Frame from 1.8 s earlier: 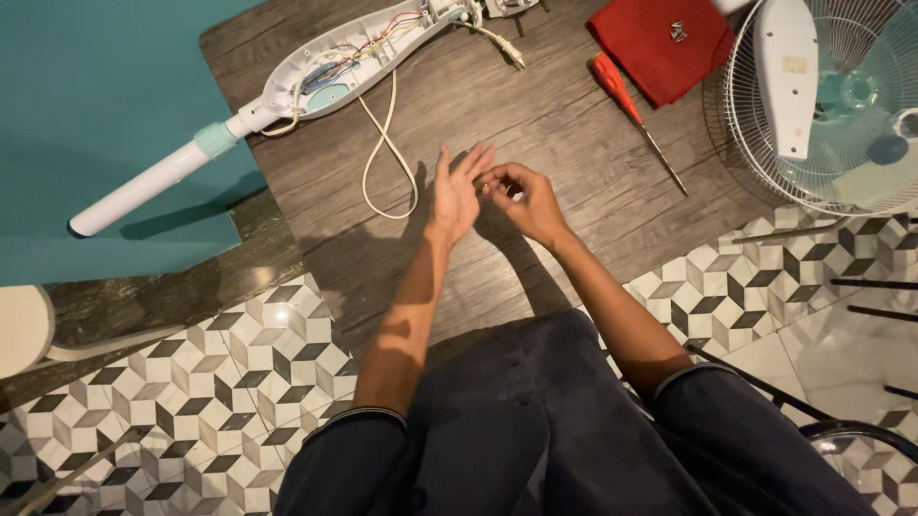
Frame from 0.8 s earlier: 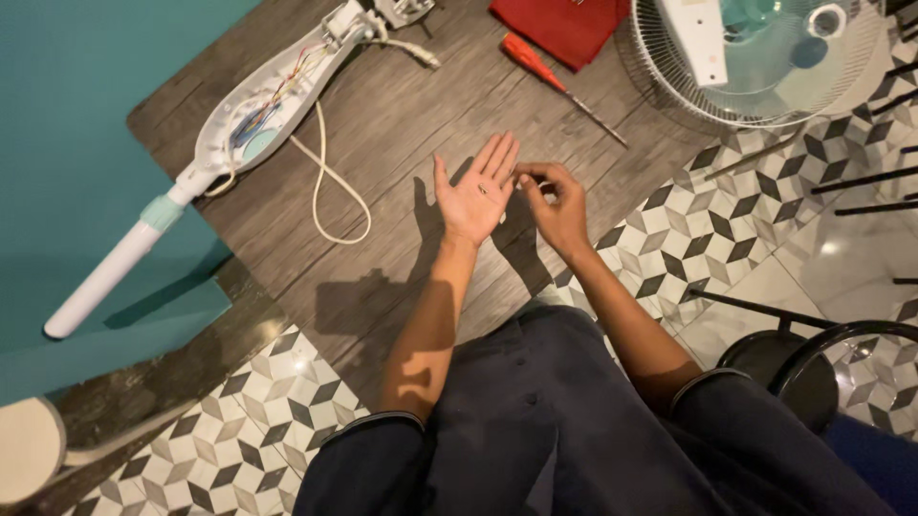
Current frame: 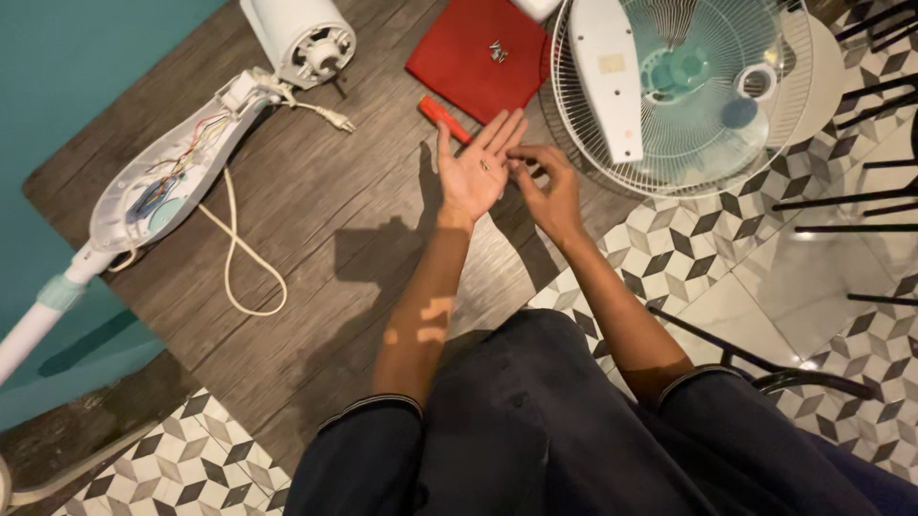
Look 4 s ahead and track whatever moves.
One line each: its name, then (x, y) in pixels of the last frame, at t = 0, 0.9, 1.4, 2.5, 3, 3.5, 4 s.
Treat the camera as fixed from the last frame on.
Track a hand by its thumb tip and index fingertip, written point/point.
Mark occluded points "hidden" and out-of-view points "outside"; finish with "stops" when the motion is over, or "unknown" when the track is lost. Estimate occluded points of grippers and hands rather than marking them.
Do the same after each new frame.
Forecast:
left hand: (435, 118)/(508, 107) (442, 83)/(481, 67) (492, 115)/(472, 82) (448, 161)/(416, 130) (373, 242)/(334, 222) (265, 287)/(221, 273) (175, 277)/(115, 262)
right hand: (515, 163)/(512, 151) (500, 100)/(500, 96) (506, 75)/(506, 63) (466, 131)/(464, 109) (397, 208)/(385, 176) (295, 254)/(272, 226) (207, 237)/(162, 211)

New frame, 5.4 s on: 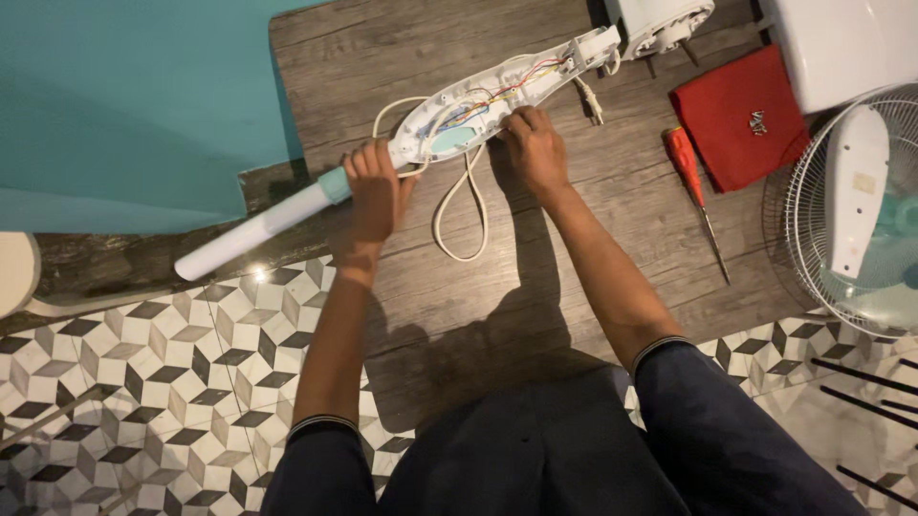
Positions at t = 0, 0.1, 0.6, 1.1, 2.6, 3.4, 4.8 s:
white fan stand with exposed wiring: (459, 118) (476, 119) (519, 123) (525, 120) (552, 123) (556, 133) (557, 141)
left hand: (420, 177)/(385, 138) (437, 179)/(402, 140) (481, 187)/(449, 143) (446, 214)/(407, 172) (442, 233)/(414, 194) (453, 229)/(428, 188) (453, 233)/(438, 201)
right hand: (502, 135)/(506, 127) (519, 136)/(523, 127) (569, 141)/(565, 124) (525, 199)/(522, 157) (500, 209)/(496, 179) (494, 193)/(474, 164) (488, 206)/(475, 177)

